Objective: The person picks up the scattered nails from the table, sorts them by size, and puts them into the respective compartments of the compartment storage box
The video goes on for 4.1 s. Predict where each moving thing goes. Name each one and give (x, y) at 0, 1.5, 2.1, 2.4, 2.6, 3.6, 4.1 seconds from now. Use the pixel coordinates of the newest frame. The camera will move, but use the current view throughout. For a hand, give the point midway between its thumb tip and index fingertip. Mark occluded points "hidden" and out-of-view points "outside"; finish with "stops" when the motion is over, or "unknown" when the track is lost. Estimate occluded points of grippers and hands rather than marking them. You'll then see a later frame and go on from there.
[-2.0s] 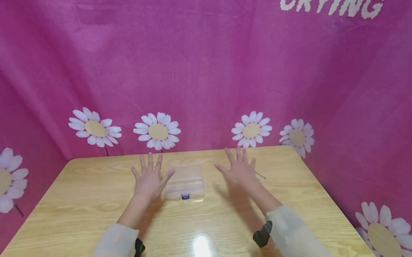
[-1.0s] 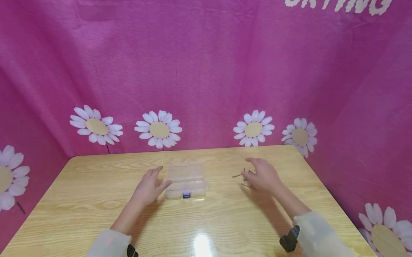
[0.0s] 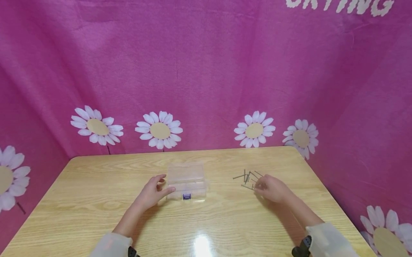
right hand: (255, 186) (257, 186) (257, 186) (257, 186) (258, 186) (248, 182) (239, 179)

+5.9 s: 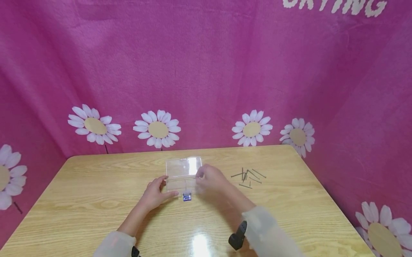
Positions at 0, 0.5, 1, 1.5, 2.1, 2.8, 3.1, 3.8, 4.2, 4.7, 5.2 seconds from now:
right hand: (200, 178) (191, 177) (185, 178) (183, 178) (185, 179) (200, 176) (208, 175) (232, 172) (242, 174) (249, 177) (251, 182)

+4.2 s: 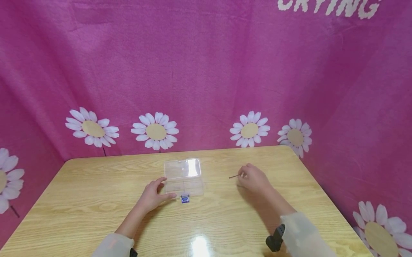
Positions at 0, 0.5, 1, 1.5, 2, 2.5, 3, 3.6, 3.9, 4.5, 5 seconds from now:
short dark metal nail: hidden hidden hidden hidden hidden (247, 184) hidden hidden hidden (223, 173) (215, 173)
right hand: (240, 175) (247, 178) (249, 183) (249, 183) (248, 183) (250, 183) (249, 181) (242, 177) (239, 174) (227, 172) (218, 172)

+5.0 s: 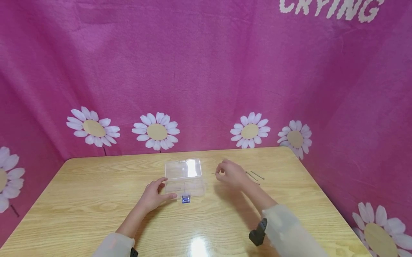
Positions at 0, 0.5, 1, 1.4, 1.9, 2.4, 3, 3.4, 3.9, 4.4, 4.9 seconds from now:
short dark metal nail: (216, 173) (206, 175) (199, 176) (191, 178) (182, 183) (179, 183) (176, 184) stops
right hand: (219, 173) (211, 174) (203, 175) (195, 177) (187, 181) (184, 181) (182, 181) (186, 180) (198, 178) (212, 173) (227, 172)

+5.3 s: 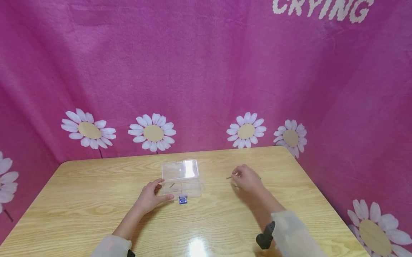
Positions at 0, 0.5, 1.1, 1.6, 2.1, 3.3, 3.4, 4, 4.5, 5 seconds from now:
small thin metal nail: hidden hidden hidden hidden (242, 179) hidden hidden (218, 175) (207, 174) (196, 176)
right hand: (234, 173) (241, 176) (243, 179) (243, 179) (244, 178) (239, 175) (236, 174) (222, 174) (211, 173) (201, 175)

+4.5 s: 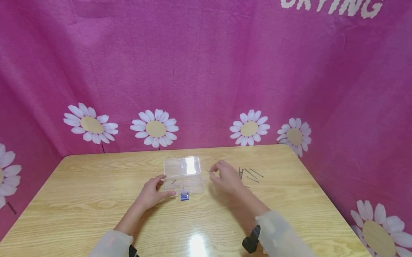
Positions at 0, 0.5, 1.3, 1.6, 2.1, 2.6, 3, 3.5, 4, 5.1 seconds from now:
small thin metal nail: (209, 171) (198, 173) (185, 176) (181, 178) (177, 178) (177, 179) (178, 179) (178, 180) (180, 183) (180, 183)
right hand: (213, 171) (203, 173) (191, 176) (187, 177) (183, 177) (183, 178) (183, 178) (183, 177) (188, 175) (217, 173)

